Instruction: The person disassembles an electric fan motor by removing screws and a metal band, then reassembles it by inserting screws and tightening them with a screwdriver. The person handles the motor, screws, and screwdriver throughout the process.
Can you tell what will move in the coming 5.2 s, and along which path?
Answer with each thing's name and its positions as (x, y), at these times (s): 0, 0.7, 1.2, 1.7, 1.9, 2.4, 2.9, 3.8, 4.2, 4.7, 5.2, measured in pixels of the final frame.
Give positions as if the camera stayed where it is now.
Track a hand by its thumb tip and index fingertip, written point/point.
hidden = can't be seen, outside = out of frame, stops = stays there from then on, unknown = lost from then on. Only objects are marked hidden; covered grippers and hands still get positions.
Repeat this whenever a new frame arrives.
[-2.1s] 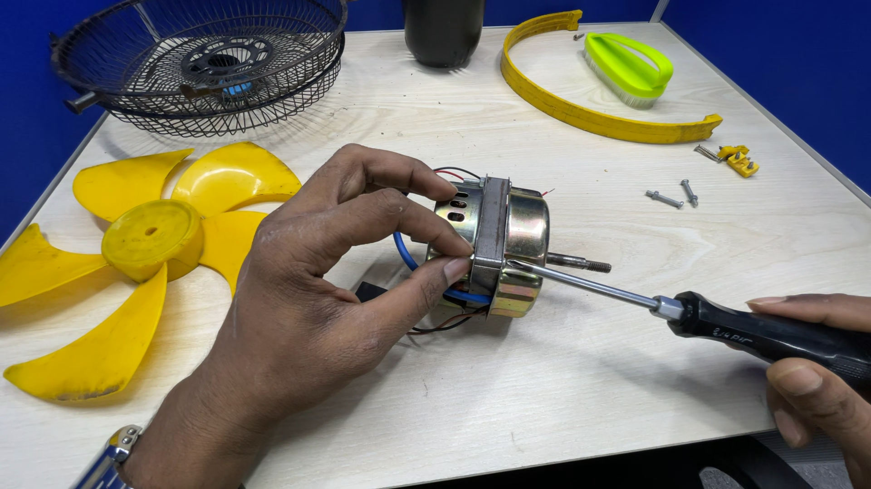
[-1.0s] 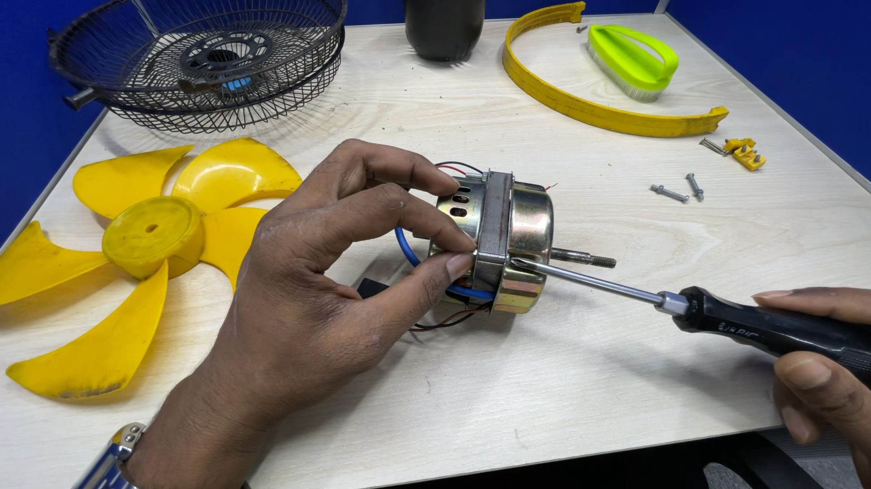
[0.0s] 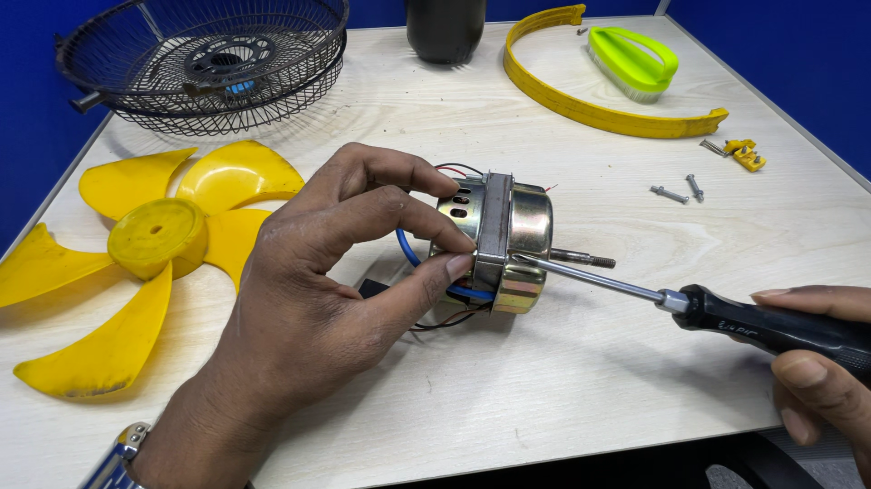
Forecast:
black-handled screwdriver: (702, 308) (699, 310) (694, 311) (692, 315) (704, 316) (727, 329) (722, 308) (702, 327) (762, 278) (742, 244) (699, 214)
metal fan motor with wires: (494, 243) (494, 237) (491, 226) (494, 219) (493, 218) (500, 224) (495, 224) (497, 228) (498, 222) (495, 221) (475, 189)
left hand: (457, 280)/(459, 248) (456, 276)/(459, 244) (453, 264)/(456, 233) (455, 261)/(458, 233) (455, 260)/(458, 229) (459, 268)/(466, 234) (459, 272)/(463, 240) (454, 278)/(462, 246) (465, 264)/(467, 226) (557, 276)/(416, 214) (499, 244)/(424, 128)
right hand: (779, 338)/(778, 309) (772, 349)/(777, 314) (754, 340)/(768, 314) (747, 340)/(754, 331) (763, 333)/(762, 345) (778, 334)/(773, 316) (810, 316)/(805, 307) (803, 326)/(769, 344) (790, 305)/(762, 294) (744, 319)/(727, 257) (695, 244)/(720, 222)

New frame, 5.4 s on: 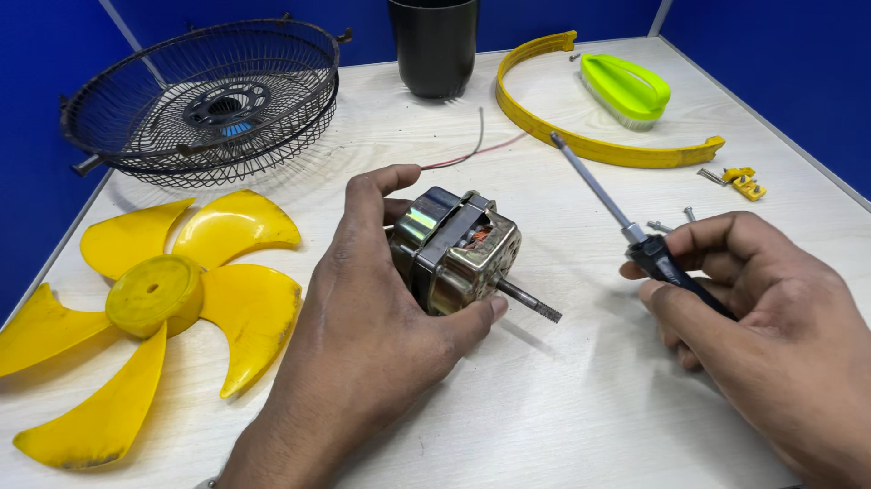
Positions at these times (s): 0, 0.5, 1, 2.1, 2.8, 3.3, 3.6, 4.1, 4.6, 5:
black-handled screwdriver: (652, 257) (530, 238) (589, 240) (563, 234) hidden hidden hidden hidden hidden hidden
metal fan motor with wires: (452, 251) (437, 257) (435, 246) stops
silver bolt: (659, 227) (659, 227) hidden (429, 150) stops
left hand: (489, 312)/(397, 186) (466, 345)/(339, 226) (257, 137)/(109, 67) (490, 226)/(451, 189) (424, 151)/(433, 165) (414, 143)/(428, 178) (421, 148)/(434, 169) (417, 143)/(420, 181) (419, 151)/(417, 172) (425, 165)/(419, 162)
right hand: (647, 292)/(672, 254) (486, 279)/(533, 258) (592, 253)/(593, 217) (476, 168)/(477, 154) (465, 169)/(463, 153) (469, 169)/(468, 155) (466, 166)/(466, 153) (470, 166)/(469, 153) stops

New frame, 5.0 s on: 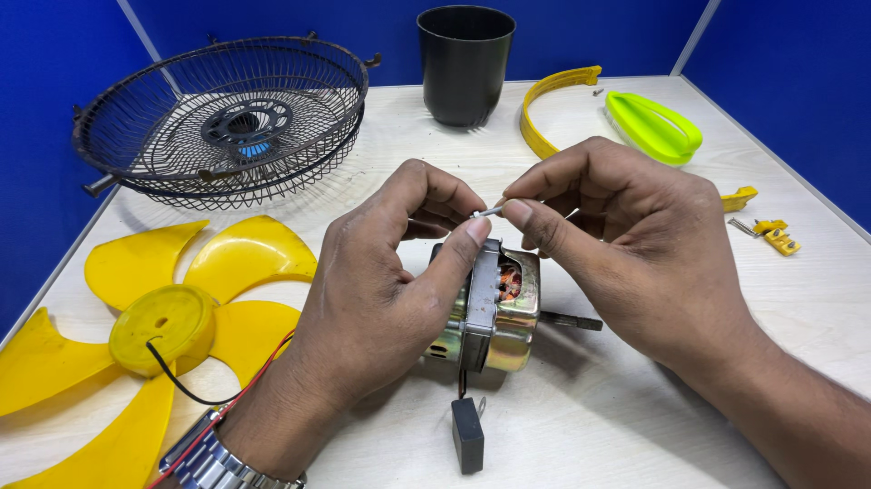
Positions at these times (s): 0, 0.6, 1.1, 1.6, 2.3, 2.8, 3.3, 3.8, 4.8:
silver bolt: (490, 211) (490, 204) (496, 201) (507, 200) (492, 204) (501, 207) (493, 209) (493, 206) (505, 208)
left hand: (480, 226)/(470, 216) (487, 223)/(465, 209) (481, 216)/(451, 182) (485, 209)/(460, 195) (466, 187)/(471, 203) (478, 207)/(465, 219) (475, 201)/(460, 206) (475, 200)/(462, 211) (478, 208)/(461, 218)
right hand: (523, 217)/(521, 205) (526, 217)/(523, 200) (529, 215)/(531, 193) (528, 216)/(527, 194) (526, 221)/(527, 199) (522, 227)/(524, 200) (516, 224)/(508, 218) (514, 223)/(502, 210) (517, 231)/(519, 211)

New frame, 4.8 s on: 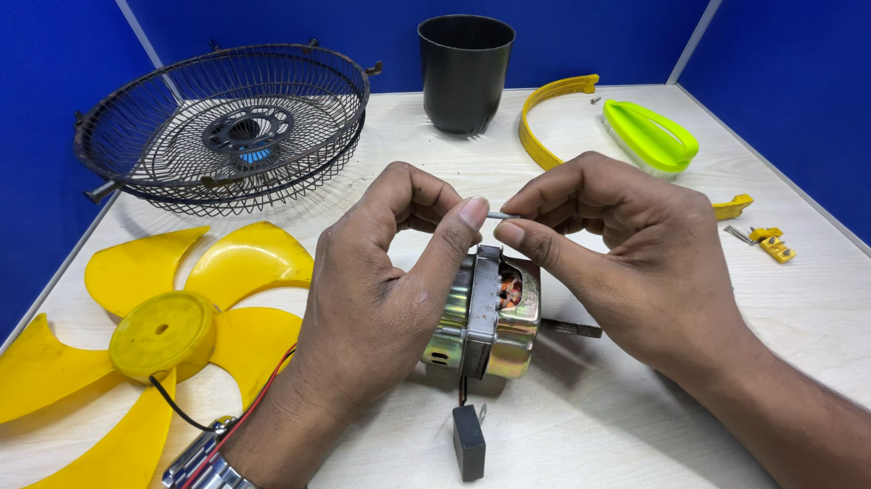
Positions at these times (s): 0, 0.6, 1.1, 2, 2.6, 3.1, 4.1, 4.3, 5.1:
metal fan motor with wires: (482, 314) (482, 314) (482, 314) (483, 317) (486, 319) (486, 322) (478, 341) (472, 333) (432, 308)
silver bolt: (502, 215) (533, 241) (517, 257) (509, 252) (507, 255) (510, 257) hidden hidden hidden
left hand: (475, 215)/(460, 224) (463, 209)/(462, 213) (479, 244)/(480, 241) (478, 243)/(481, 243) (462, 240)/(468, 238) (469, 244)/(475, 238) (452, 217)/(453, 201) (446, 200)/(444, 181) (469, 206)/(476, 185)
right hand: (515, 236)/(516, 217) (550, 244)/(562, 246) (531, 251)/(546, 266) (529, 248)/(532, 264) (536, 257)/(529, 262) (527, 263)/(525, 267) (525, 293)/(507, 278) (523, 287)/(511, 269) (471, 317)/(482, 285)

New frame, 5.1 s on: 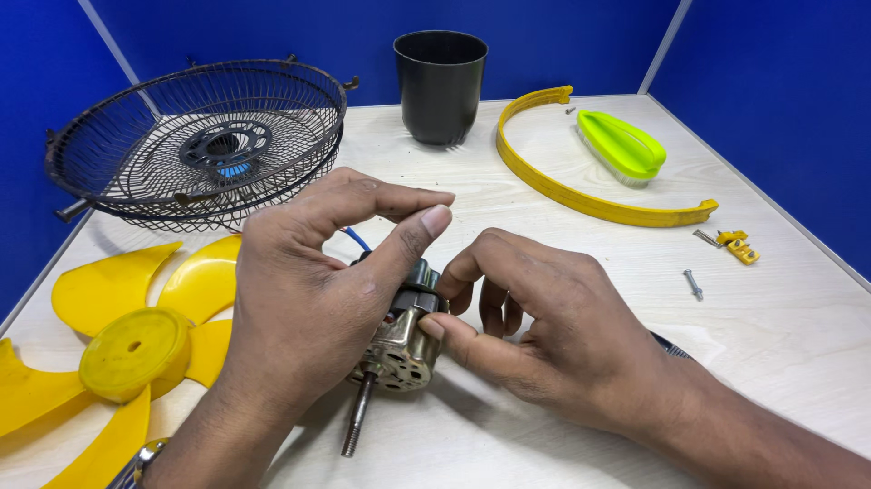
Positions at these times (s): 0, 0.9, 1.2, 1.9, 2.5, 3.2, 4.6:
metal fan motor with wires: (396, 327) (387, 330) (387, 330) (391, 313) (394, 309) (387, 311) (391, 319)
small metal nut: hidden hidden hidden (466, 246) (431, 274) hidden (435, 285)
left hand: (429, 225)/(437, 204) (428, 226)/(442, 230) (432, 231)/(449, 232) (425, 327)/(408, 232) (422, 335)/(408, 289) (416, 338)/(420, 295) (423, 350)/(428, 297)
right hand: (437, 335)/(448, 301) (464, 257)/(458, 217) (460, 243)/(458, 227) (473, 258)/(472, 243) (449, 287)/(440, 275) (459, 290)/(434, 278) (443, 288)/(440, 289)

